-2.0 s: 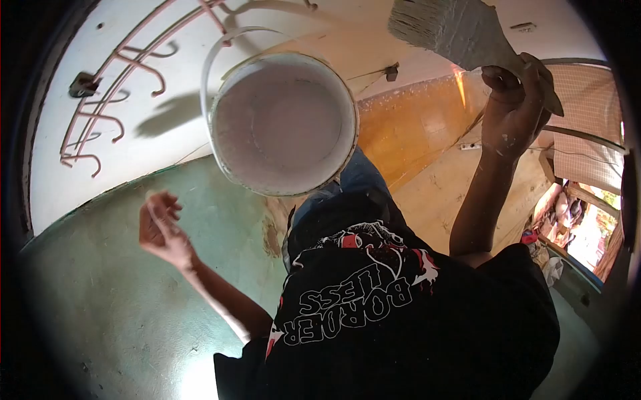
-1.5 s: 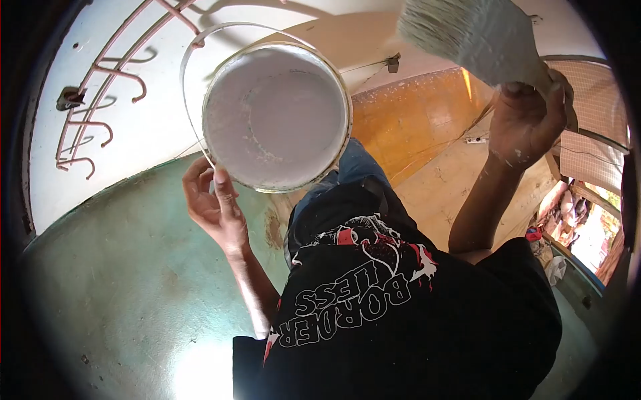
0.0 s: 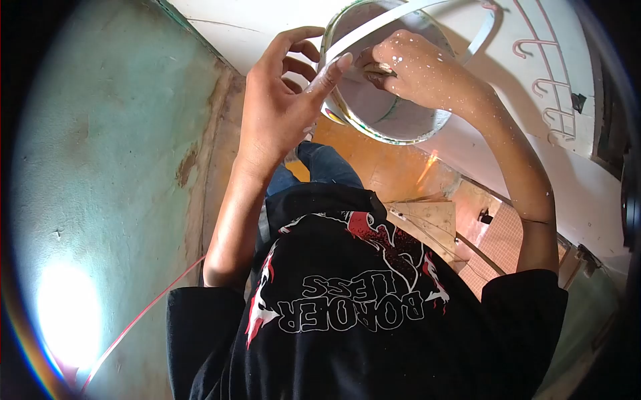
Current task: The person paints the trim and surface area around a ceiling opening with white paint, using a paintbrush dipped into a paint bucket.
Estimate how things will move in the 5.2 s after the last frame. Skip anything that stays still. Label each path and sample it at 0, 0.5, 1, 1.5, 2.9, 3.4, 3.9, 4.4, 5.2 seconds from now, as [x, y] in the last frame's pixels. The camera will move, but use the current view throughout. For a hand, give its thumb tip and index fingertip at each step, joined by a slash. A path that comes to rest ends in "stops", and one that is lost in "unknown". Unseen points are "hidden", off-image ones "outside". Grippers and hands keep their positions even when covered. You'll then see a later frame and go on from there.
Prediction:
wide paintbrush with pale handle: [369, 69] [361, 71] [362, 68] [362, 70] [453, 130] [473, 126] [477, 126] [485, 131] [462, 84]
left hand: [351, 68]/[322, 40] [350, 65]/[323, 36] [350, 67]/[326, 35] [351, 69]/[327, 34] [299, 107]/[296, 68] [342, 113]/[340, 90] [360, 122]/[349, 92] [376, 136]/[363, 110] [335, 100]/[309, 67]
right hand: [389, 76]/[375, 63] [362, 74]/[351, 55] [361, 76]/[356, 64] [358, 79]/[349, 65] [468, 169]/[467, 157] [510, 146]/[493, 153] [507, 136]/[495, 143] [509, 140]/[500, 146] [457, 92]/[465, 83]

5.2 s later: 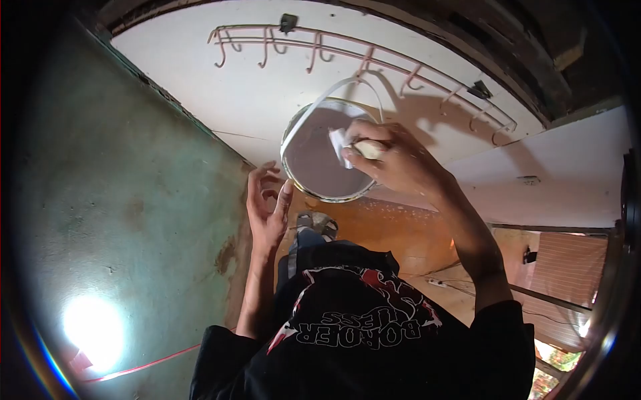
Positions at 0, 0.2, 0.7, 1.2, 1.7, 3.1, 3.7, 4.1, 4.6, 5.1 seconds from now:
wide paintbrush with pale handle: [353, 147] [330, 145] [321, 165] [320, 155] [334, 169] [314, 169] [329, 161] [322, 148] [327, 151] [394, 182]
left hand: [291, 184]/[276, 168] [294, 179]/[272, 151] [287, 174]/[285, 151] [290, 176]/[285, 151] [302, 184]/[297, 157] [288, 176]/[288, 143] [284, 174]/[282, 136] [283, 173]/[285, 138] [289, 175]/[289, 142] [286, 174]/[281, 140]
right hand: [350, 154]/[357, 145] [330, 152]/[335, 146] [324, 163]/[326, 164] [323, 153]/[327, 153] [342, 174]/[346, 169] [322, 173]/[323, 172] [338, 169]/[338, 169] [325, 155]/[316, 156] [333, 160]/[330, 155] [406, 209]/[406, 193]

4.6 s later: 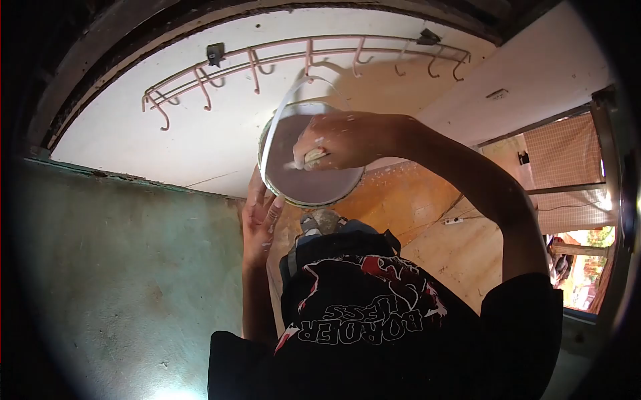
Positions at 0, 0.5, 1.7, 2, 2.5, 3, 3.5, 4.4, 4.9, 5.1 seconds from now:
wide paintbrush with pale handle: [309, 159] [388, 161] [415, 172] [414, 173] [393, 161] [377, 148] [374, 147] [379, 143] [390, 142] [396, 144]
left hand: [284, 199]/[266, 167] [279, 198]/[258, 168] [286, 200]/[279, 173] [276, 198]/[265, 176] [290, 194]/[279, 171] [281, 184]/[267, 166] [278, 182]/[263, 166] stops
right hand: [318, 166]/[312, 162] [409, 180]/[402, 165] [433, 186]/[426, 170] [433, 185]/[426, 170] [421, 179]/[415, 165] [416, 156]/[406, 149] [406, 149]/[408, 151] [421, 141]/[421, 155] [426, 143]/[427, 152] [431, 145]/[431, 153]

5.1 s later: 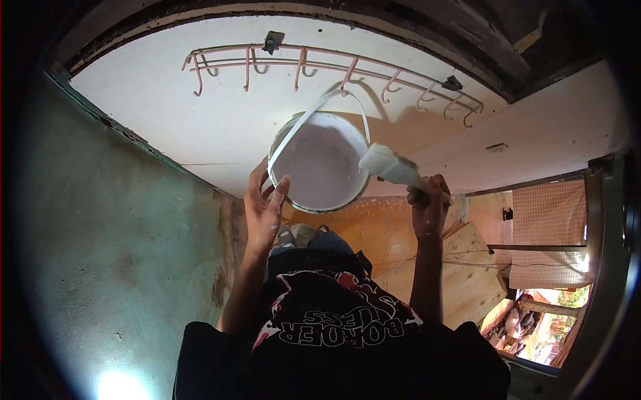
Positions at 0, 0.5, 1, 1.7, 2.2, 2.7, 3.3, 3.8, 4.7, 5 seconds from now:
wide paintbrush with pale handle: [401, 171] [399, 175] [389, 174] [384, 172] [396, 162] hidden hidden hidden hidden hidden
left hand: [287, 179]/[274, 159] [288, 179]/[273, 159] [288, 180]/[275, 159] [289, 181]/[274, 161] [187, 198]/[174, 180] [79, 313]/[79, 311] [97, 293]/[99, 302] stops

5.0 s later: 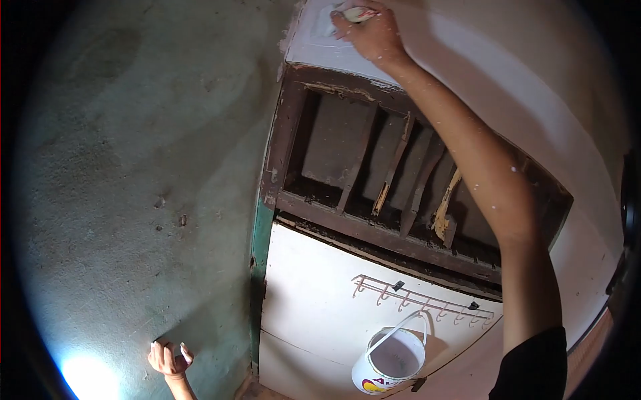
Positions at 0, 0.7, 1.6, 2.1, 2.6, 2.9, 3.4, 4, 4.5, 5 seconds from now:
wide paintbrush with pale handle: [343, 19] [475, 82] [352, 62] [541, 138] [327, 4] [356, 20] outside [505, 61] outside hidden
left hand: [177, 342]/[170, 347] [175, 341]/[168, 344] [174, 343]/[168, 344] [167, 339]/[159, 339] unknown
right hand: [334, 15]/[338, 15] [472, 80]/[474, 81] [345, 63]/[354, 58] [540, 130]/[541, 131] [317, 4]/[323, 2] [340, 24]/[347, 24] outside [509, 58]/[515, 53] outside outside

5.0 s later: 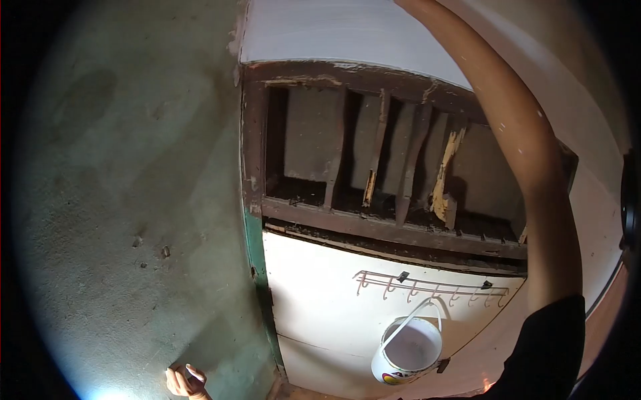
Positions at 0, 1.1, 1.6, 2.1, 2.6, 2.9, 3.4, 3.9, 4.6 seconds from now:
wide paintbrush with pale handle: hidden outside [547, 68] [558, 183] [528, 292] [503, 337] [455, 350] [439, 355] [442, 354]
left hand: [187, 364]/[184, 370] [186, 365]/[182, 369] [178, 360]/[172, 365] unknown
right hand: outside outside [549, 64]/[547, 64] unknown

